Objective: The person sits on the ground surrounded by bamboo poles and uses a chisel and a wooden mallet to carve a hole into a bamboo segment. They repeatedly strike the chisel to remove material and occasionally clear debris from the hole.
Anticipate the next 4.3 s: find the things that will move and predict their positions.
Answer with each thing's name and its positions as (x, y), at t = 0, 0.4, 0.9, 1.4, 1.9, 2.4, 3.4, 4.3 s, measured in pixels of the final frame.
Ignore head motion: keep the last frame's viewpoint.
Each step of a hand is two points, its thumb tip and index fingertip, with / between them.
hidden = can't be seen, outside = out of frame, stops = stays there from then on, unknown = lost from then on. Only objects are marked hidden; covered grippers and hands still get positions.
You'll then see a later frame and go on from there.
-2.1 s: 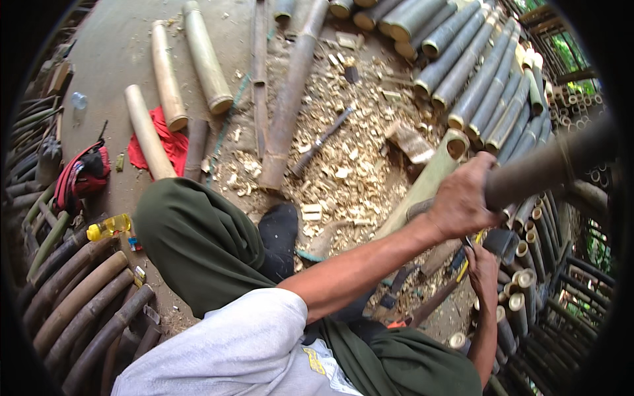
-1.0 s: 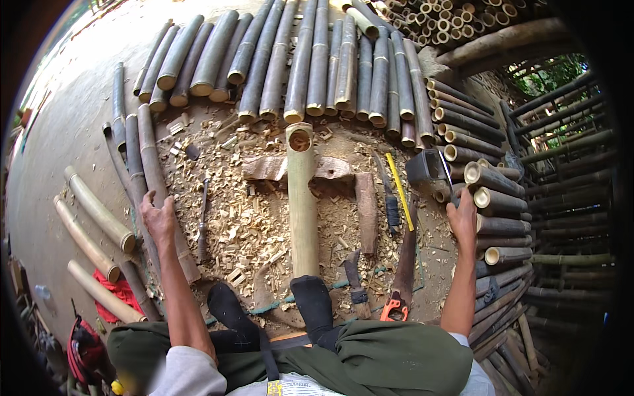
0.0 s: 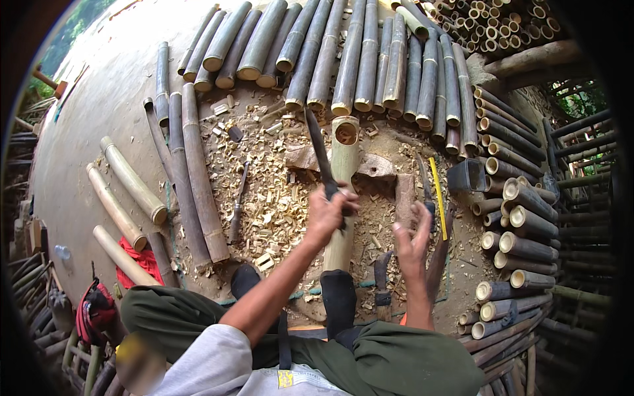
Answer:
black-handled knife: (323, 163) (293, 132) (320, 158) (325, 192) (324, 197) (323, 198) (320, 199) (318, 202)
wooden club mallet: (404, 206) (409, 212) (404, 218) (411, 239) (408, 234) (413, 210) (392, 98) (376, 154)
left hand: (348, 191)/(347, 185) (280, 157)/(274, 158) (303, 172)/(298, 169) (311, 196)/(287, 193) (312, 202)/(284, 196) (309, 203)/(283, 198) (308, 205)/(283, 198) (305, 207)/(280, 205)
right hand: (392, 225)/(414, 204) (400, 230)/(418, 222) (399, 238)/(405, 223) (406, 265)/(407, 255) (404, 267)/(404, 249) (411, 252)/(422, 219) (408, 157)/(414, 117) (385, 209)/(392, 172)

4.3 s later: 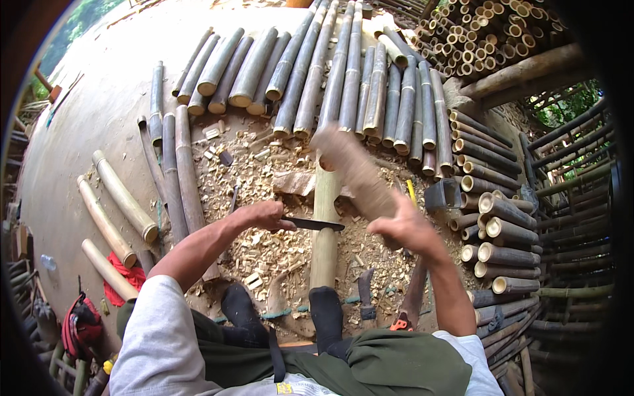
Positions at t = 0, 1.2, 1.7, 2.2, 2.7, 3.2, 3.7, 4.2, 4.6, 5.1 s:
black-handled knife: (305, 224) (306, 257) (304, 257) (305, 256) (308, 253) (306, 252) (305, 249) (310, 248) stops
wooden club mallet: (361, 178) (402, 233) (396, 236) (387, 240) (349, 273) (326, 315) (332, 269) (336, 278) (332, 261) (343, 292)
left hand: (293, 228)/(270, 226) (282, 261)/(277, 249) (279, 260)/(275, 251) (280, 258)/(275, 251) (279, 247)/(274, 251) (273, 248)/(272, 248) (275, 243)/(270, 245) (280, 240)/(276, 241) (273, 241)/(272, 241) (278, 239)/(276, 240)
right hand: (369, 226)/(375, 194) (398, 261)/(395, 258) (392, 263)/(391, 262) (384, 269)/(386, 260) (371, 261)/(371, 247) (356, 284)/(354, 276) (366, 271)/(363, 260) (362, 262)/(358, 253) (367, 260)/(364, 250) (363, 254)/(360, 247)

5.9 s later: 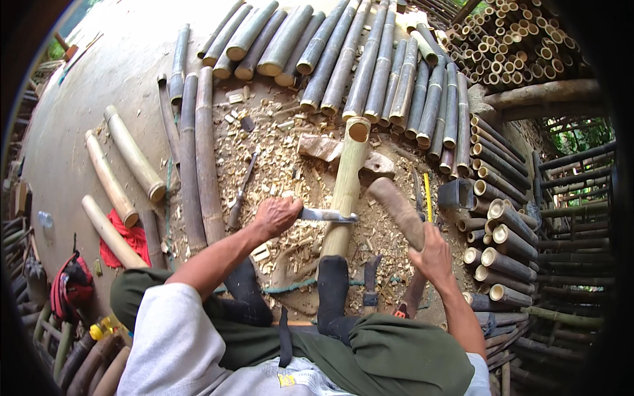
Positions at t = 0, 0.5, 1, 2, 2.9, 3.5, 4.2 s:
black-handled knife: (321, 215) (321, 214) (350, 152) hidden (509, 217) (412, 200) (411, 191)
wooden club mallet: (401, 213) (411, 215) (409, 233) (389, 245) stops
dark bamboo pole with a pale stripe: (404, 79) (404, 79) (404, 79) (406, 81) (356, 143) (428, 237) (434, 213)
left hand: (295, 209)/(289, 208) (302, 221)/(293, 218) (339, 171)/(333, 173) (363, 204)/(434, 119) (328, 133)/(337, 115) (454, 260)/(461, 229) (438, 228)/(441, 198)
right hand: (412, 250)/(423, 227) (419, 238)/(430, 224) (409, 259)/(421, 245) (399, 114)/(410, 124) (488, 234)/(468, 229) (421, 239)/(416, 248) (420, 244)/(424, 248)

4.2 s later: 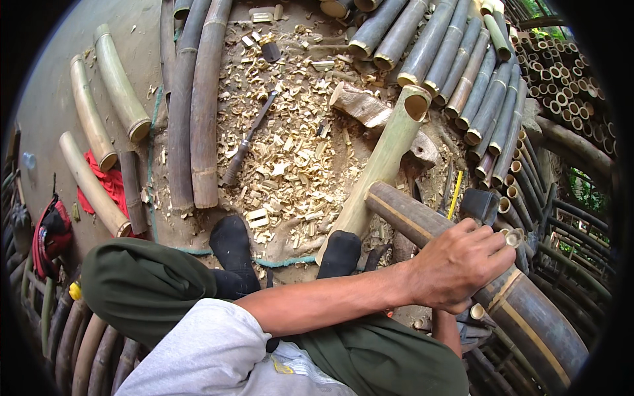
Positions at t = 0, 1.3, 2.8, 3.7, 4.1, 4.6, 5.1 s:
black-handled knife: (446, 193) (438, 202) (358, 160) (356, 162) (355, 164) (351, 165) (348, 166)
wooden club mallet: (403, 247) hidden (457, 220) (425, 152) (398, 162) (402, 168) (393, 164)
dark bamboo pole with a pale stripe: (485, 277) (345, 108) stops
left hand: (476, 283)/(497, 259) (410, 198)/(414, 151) (342, 160)/(310, 145) (339, 163)/(310, 140) (340, 166)/(308, 144) (334, 168)/(303, 153) (328, 171)/(300, 162)
right hand: (436, 255)/(438, 259) (436, 213)/(426, 192) (445, 262)/(456, 221) (436, 199)/(448, 162) (399, 207)/(413, 180) (407, 207)/(421, 182) (386, 215)/(409, 184)

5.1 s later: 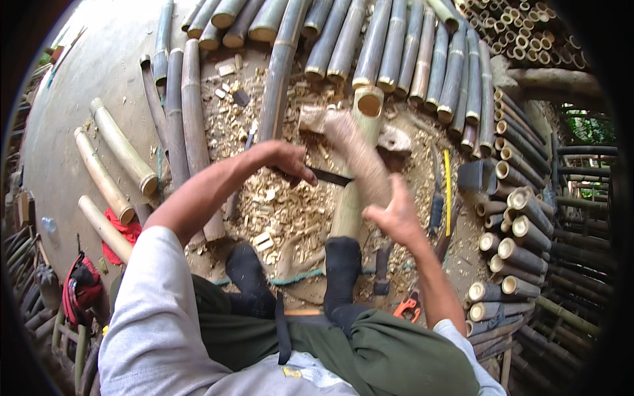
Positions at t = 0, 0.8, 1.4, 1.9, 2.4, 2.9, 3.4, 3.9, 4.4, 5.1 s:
black-handled knife: (329, 177) (327, 201) (322, 216) (324, 210) (323, 209) (322, 207) (323, 207) (323, 208) (323, 202) (323, 200)
wooden club mallet: (362, 161) (454, 205) (435, 213) (425, 212) (387, 201) (367, 222) (361, 288) (334, 279) (353, 224) (332, 271)
left hand: (312, 186)/(287, 185) (296, 199)/(293, 184) (293, 218)/(289, 204) (295, 211)/(289, 201) (294, 212)/(288, 202) (287, 204)/(285, 204) (285, 203)/(285, 201) (285, 202)/(284, 200) (286, 197)/(285, 195) (286, 194)/(285, 192)
right hand: (368, 208)/(385, 175) (452, 230)/(436, 212) (429, 229)/(417, 225) (412, 237)/(410, 228) (393, 245)/(404, 213) (393, 224)/(392, 209) (383, 234)/(386, 224) (378, 242)/(378, 236) (388, 231)/(387, 219) (379, 244)/(377, 232)

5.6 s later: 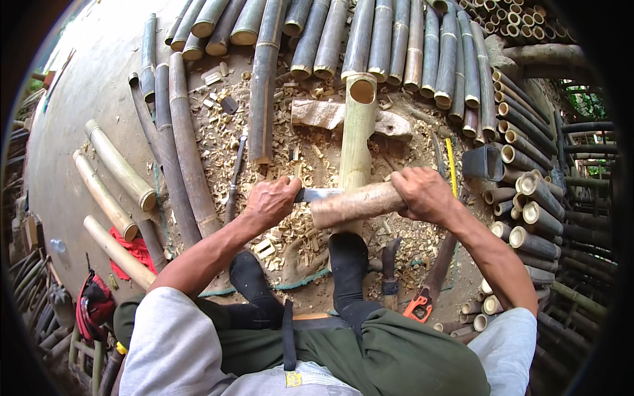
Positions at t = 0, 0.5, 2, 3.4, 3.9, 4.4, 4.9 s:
black-handled knife: (317, 195) (314, 120) (330, 166) (326, 172) (329, 176) (317, 201) (312, 201)
wooden club mallet: (363, 203) (458, 152) (382, 131) (378, 121) (401, 144) (408, 162) (347, 252)
left hand: (290, 191)/(288, 188) (301, 148)/(298, 151) (314, 172)/(288, 166) (312, 180)/(282, 181) (304, 183)/(288, 182) (289, 206)/(281, 191) (277, 200)/(273, 196)
right hand: (403, 203)/(400, 187) (451, 190)/(437, 173) (402, 175)/(411, 147) (380, 171)/(391, 139) (397, 189)/(398, 159) (400, 192)/(407, 175) (385, 250)/(373, 216)

